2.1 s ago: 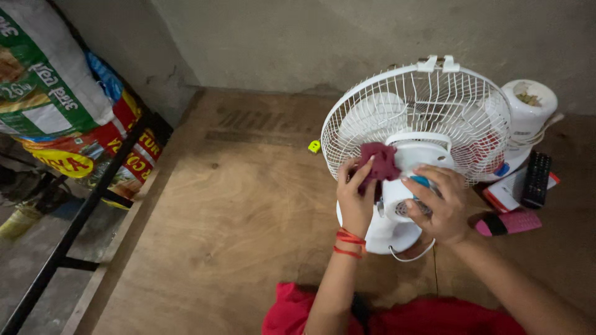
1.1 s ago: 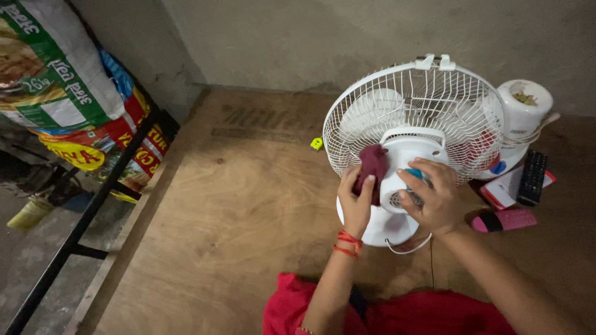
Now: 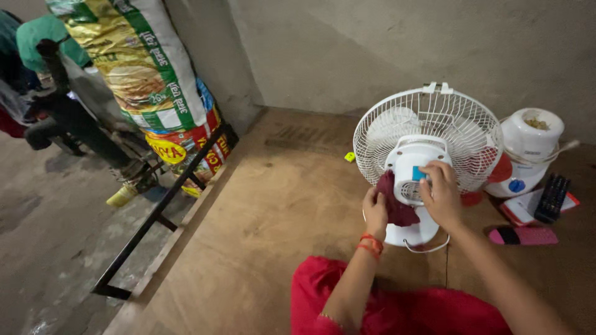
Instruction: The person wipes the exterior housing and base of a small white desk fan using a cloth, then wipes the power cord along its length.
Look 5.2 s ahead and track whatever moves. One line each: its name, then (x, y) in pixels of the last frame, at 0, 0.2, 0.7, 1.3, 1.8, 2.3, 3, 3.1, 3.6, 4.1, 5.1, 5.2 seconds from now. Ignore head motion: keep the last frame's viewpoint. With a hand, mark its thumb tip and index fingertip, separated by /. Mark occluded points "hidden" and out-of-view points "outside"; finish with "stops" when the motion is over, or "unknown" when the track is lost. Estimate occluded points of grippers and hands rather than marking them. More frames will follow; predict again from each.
maroon cloth: (395, 202) (391, 210) (432, 203) (412, 166) (412, 168) (409, 164) (427, 169) (421, 166) (440, 168) (438, 170) (433, 175) (438, 176)
left hand: (381, 194)/(382, 187) (371, 198)/(373, 185) (409, 187)/(414, 176) (394, 179)/(393, 164) (404, 192)/(392, 173) (406, 193)/(397, 172) (397, 190)/(402, 175) (391, 190)/(402, 174) (372, 180)/(382, 167) (383, 181)/(379, 165) (399, 184)/(395, 166) (399, 184)/(396, 166)
right hand: (422, 181)/(423, 170) (423, 200)/(429, 180) (445, 198)/(442, 185) (406, 185)/(416, 173) (399, 175)/(397, 161) (414, 167)/(407, 157) (430, 176)/(426, 162) (423, 171)/(419, 159) (387, 187)/(388, 181) (388, 182)/(388, 176) (434, 175)/(437, 162) (440, 177)/(445, 164)

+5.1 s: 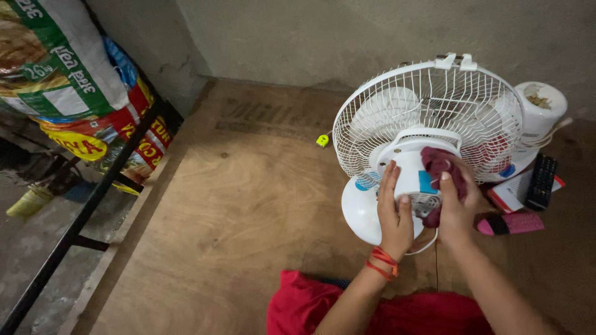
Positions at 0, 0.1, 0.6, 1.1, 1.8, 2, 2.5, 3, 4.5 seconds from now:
maroon cloth: (441, 175) (446, 176) (455, 185) (432, 219) (421, 235) (481, 203) (438, 205) (444, 202) (391, 181)
left hand: (405, 193)/(397, 167) (406, 193)/(397, 167) (405, 192)/(397, 168) (405, 192)/(397, 167) (405, 194)/(399, 166) (400, 192)/(401, 167) (390, 194)/(401, 166) (389, 194)/(400, 165) (379, 197)/(376, 171)
right hand: (444, 176)/(446, 159) (450, 176)/(454, 159) (463, 187)/(453, 173) (449, 192)/(431, 179) (437, 213)/(436, 208) (481, 215)/(490, 200) (413, 230)/(410, 208) (428, 226)/(420, 208) (412, 200)/(396, 182)

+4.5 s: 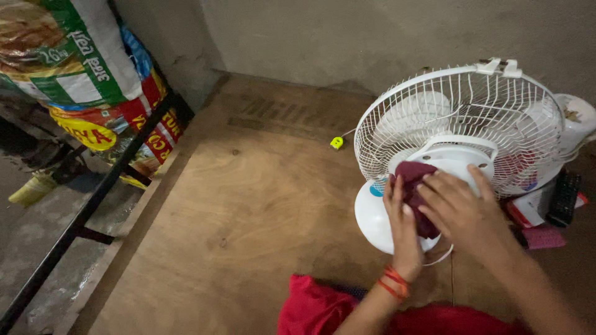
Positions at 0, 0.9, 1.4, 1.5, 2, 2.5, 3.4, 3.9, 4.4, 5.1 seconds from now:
maroon cloth: (416, 191) (413, 207) (408, 221) (390, 214) (403, 196) (396, 217) (425, 234) (428, 248) (435, 235) (435, 240)
left hand: (404, 207)/(400, 180) (434, 233)/(411, 208) (407, 232)/(399, 217) (381, 220)/(374, 207) (415, 219)/(412, 203) (402, 229)/(388, 213) (430, 259)/(424, 233) (435, 259)/(421, 235) (426, 235)/(420, 214) (425, 243)/(419, 226)
right hand: (437, 212)/(421, 192) (464, 192)/(450, 181) (463, 190)/(448, 180) (461, 191)/(448, 181) (463, 194)/(449, 182) (462, 189)/(448, 180) (465, 203)/(467, 182) (441, 263)/(450, 247) (440, 232)/(451, 218) (440, 250)/(458, 245)

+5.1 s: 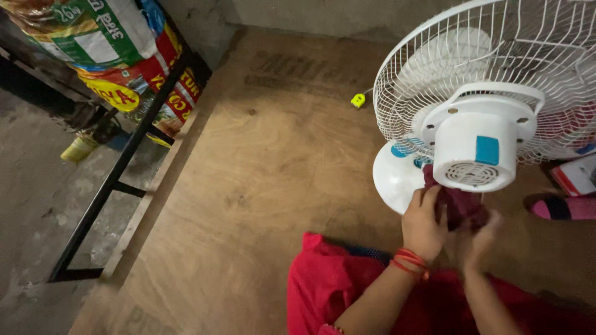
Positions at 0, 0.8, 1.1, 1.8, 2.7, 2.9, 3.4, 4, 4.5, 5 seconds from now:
maroon cloth: (456, 205) (428, 194) (423, 189) (417, 196) (421, 211) (420, 212) (436, 206) (436, 233) (430, 235) (432, 224)
left hand: (443, 207)/(438, 189) (424, 202)/(419, 182) (424, 201)/(424, 190) (413, 205)/(410, 203) (409, 214)/(406, 211) (407, 218)/(405, 214) (422, 192)/(409, 172) (433, 201)/(410, 173) (429, 205)/(409, 172) (430, 199)/(410, 170)
right hand: (463, 215)/(484, 210) (448, 198)/(442, 188) (449, 197)/(433, 186) (437, 206)/(449, 201) (433, 212)/(442, 200) (442, 214)/(441, 199) (466, 199)/(476, 189) (445, 190)/(447, 184) (453, 175)/(449, 171) (446, 193)/(445, 187)

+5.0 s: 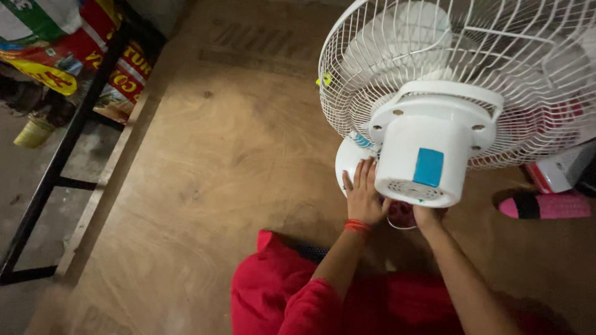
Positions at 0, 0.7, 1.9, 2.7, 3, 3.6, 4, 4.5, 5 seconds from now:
maroon cloth: (402, 215) (410, 212) (408, 203) (359, 174) (369, 172) (359, 175) (353, 175) (368, 180) (368, 173)
left hand: (394, 194)/(374, 163) (393, 199)/(371, 166) (368, 206)/(362, 179) (345, 171)/(334, 165) (367, 174)/(363, 176) (360, 184)/(363, 161) (353, 176)/(348, 155) (371, 187)/(368, 163) (375, 161)/(373, 147)
right hand: (417, 182)/(418, 175) (414, 149)/(410, 144) (382, 213)/(390, 203) (399, 209)/(417, 195) (385, 188)/(411, 179) (379, 196)/(415, 179) (376, 198)/(413, 175) (396, 188)/(410, 173) (417, 184)/(418, 172)

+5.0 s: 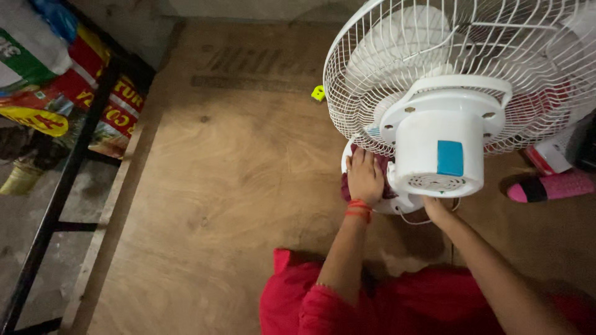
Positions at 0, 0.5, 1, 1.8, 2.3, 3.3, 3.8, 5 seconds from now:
maroon cloth: (371, 175) (363, 171) (369, 178) (344, 161) (369, 174) (346, 165) (348, 166) (359, 182)
left hand: (376, 162)/(372, 149) (370, 163)/(362, 146) (377, 169)/(374, 154) (381, 144)/(371, 125) (379, 168)/(373, 152) (374, 146)/(363, 128) (370, 143)/(360, 131) (367, 184)/(346, 166)
right hand: (418, 179)/(417, 168) (415, 171)/(413, 163) (412, 172)/(421, 161) (415, 175)/(427, 156) (415, 174)/(418, 160) (418, 176)/(422, 169) (417, 176)/(421, 166) (411, 172)/(423, 160)

